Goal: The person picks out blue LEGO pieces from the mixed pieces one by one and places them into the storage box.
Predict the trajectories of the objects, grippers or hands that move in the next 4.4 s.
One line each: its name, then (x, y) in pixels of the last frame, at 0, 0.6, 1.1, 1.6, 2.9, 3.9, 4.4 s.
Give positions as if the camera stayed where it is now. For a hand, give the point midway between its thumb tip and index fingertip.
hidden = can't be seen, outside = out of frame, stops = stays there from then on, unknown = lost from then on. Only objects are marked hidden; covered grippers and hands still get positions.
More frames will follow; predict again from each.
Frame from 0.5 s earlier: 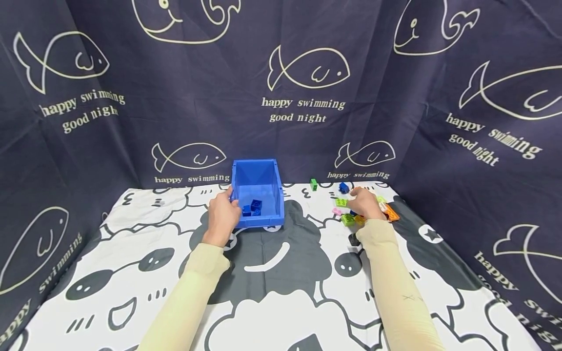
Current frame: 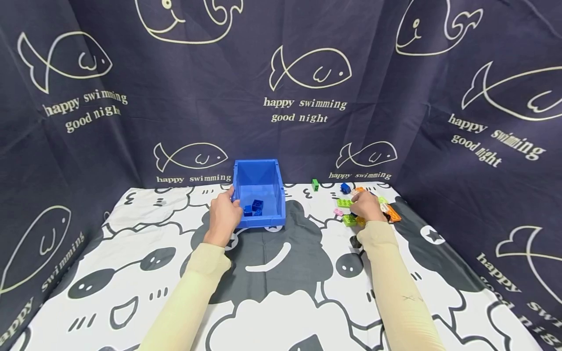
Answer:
small blue LEGO brick: hidden hidden (352, 187) (347, 180) (313, 177) (263, 181) (252, 194)
right hand: (359, 206) (359, 204) (356, 189) (350, 179) (315, 177) (264, 183) (255, 194)

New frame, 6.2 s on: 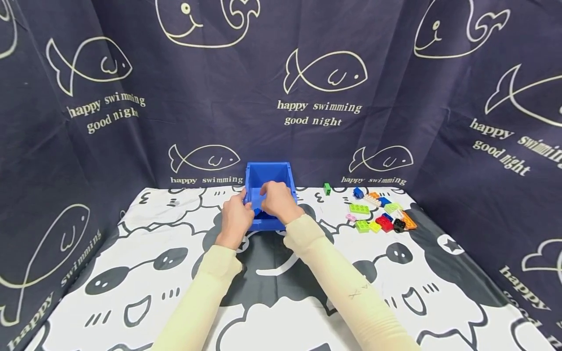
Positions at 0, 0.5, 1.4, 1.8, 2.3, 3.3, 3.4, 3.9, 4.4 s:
blue square LEGO brick: (358, 193) (358, 193) (358, 193) (358, 193) (358, 193) hidden hidden (343, 179) (324, 163)
right hand: (269, 198) (284, 175) (345, 160) (356, 174) (359, 187) (360, 194) (360, 192) (354, 181) (332, 165)

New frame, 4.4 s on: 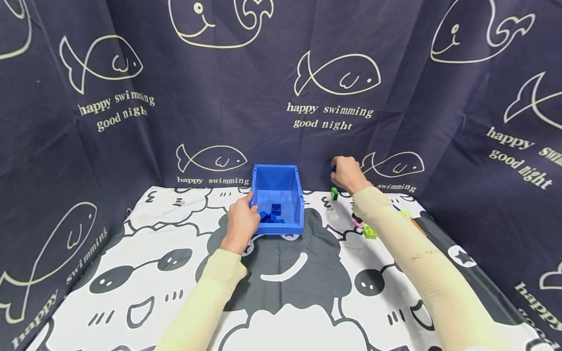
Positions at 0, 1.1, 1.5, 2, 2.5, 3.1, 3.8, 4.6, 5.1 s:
blue square LEGO brick: (334, 168) (287, 172) (274, 183) (270, 196) hidden hidden (278, 207) stops
right hand: (341, 169) (286, 172) (273, 184) (274, 196) (281, 207) (279, 201) (285, 187) (330, 181) (366, 180)

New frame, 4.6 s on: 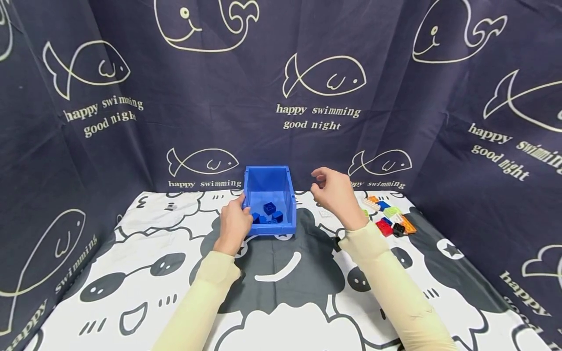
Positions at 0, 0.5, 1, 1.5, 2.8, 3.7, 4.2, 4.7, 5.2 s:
small blue LEGO piece: (387, 221) (387, 221) (387, 221) (387, 221) hidden hidden (371, 194) (363, 186) (345, 177)
right hand: (320, 180) (355, 178) (382, 181) (385, 201) (389, 215) (387, 210) (379, 192) (367, 181) (350, 175)

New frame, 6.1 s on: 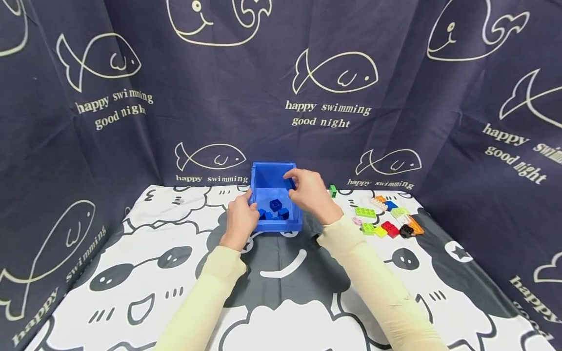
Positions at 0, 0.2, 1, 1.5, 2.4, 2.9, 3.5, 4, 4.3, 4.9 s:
small blue LEGO piece: (292, 183) (283, 188) (272, 202) (272, 204) (274, 209) stops
right hand: (293, 185) (286, 190) (277, 201) (276, 203) (303, 177) (348, 178) (379, 178) (388, 188) (392, 193) (394, 206)

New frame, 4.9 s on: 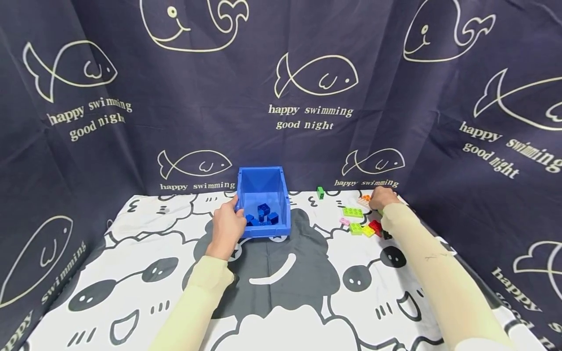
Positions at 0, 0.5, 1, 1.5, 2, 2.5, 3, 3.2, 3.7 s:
blue rectangular LEGO brick: hidden hidden hidden (366, 190) (336, 175) (303, 168) (269, 172) (260, 177) (248, 195)
right hand: (380, 205) (379, 207) (379, 206) (373, 194) (342, 177) (307, 170) (271, 175) (263, 179) (257, 195)

